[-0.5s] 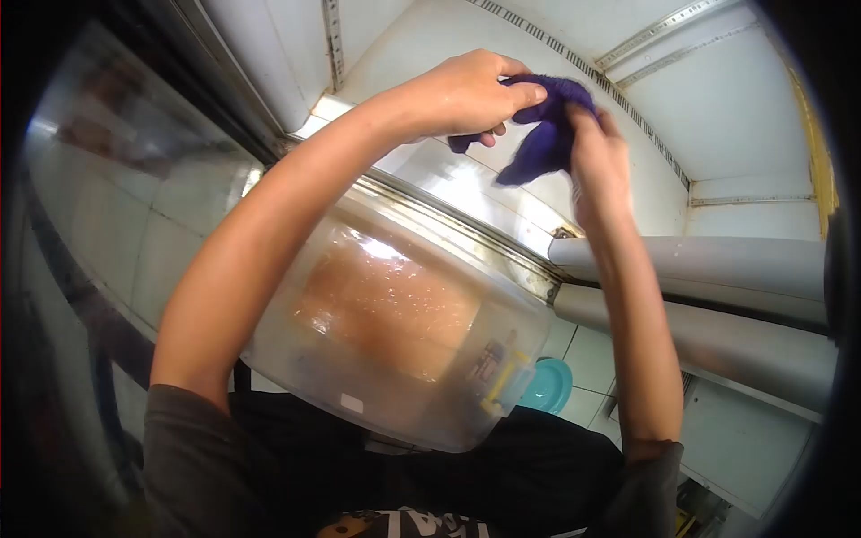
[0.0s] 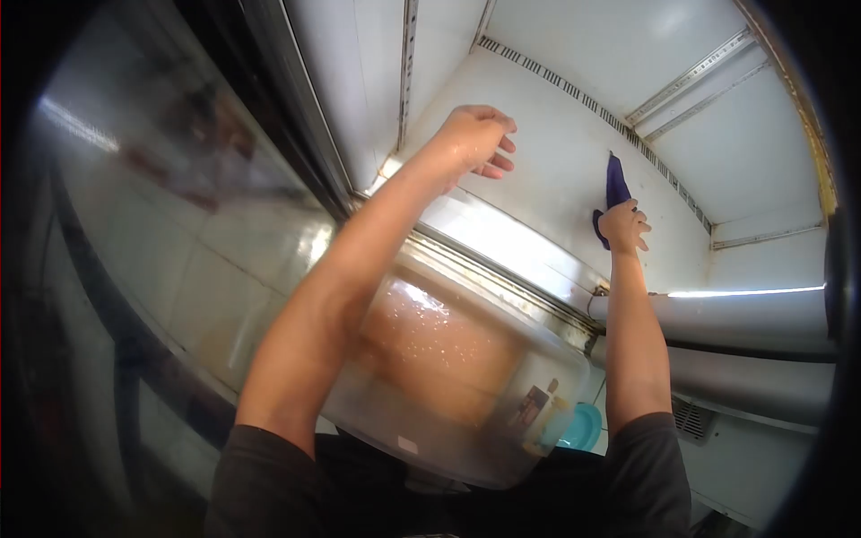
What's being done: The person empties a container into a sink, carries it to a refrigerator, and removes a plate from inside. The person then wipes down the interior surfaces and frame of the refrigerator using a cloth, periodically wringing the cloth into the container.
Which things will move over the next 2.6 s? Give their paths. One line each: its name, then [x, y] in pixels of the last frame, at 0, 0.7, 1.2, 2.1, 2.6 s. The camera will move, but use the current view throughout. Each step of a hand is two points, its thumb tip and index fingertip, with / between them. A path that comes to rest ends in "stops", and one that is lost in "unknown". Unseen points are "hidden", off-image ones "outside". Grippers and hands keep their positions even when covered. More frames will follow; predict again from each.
purple cloth: [615, 195] [507, 161] [497, 94] [489, 170] [509, 172]
left hand: [514, 121]/[514, 133] [474, 162]/[492, 152] [467, 83]/[467, 83] [476, 180]/[469, 171] [517, 169]/[491, 157]
right hand: [608, 215]/[633, 205] [525, 189]/[530, 164] [536, 108]/[525, 97] [501, 195]/[497, 194] [531, 159]/[511, 167]

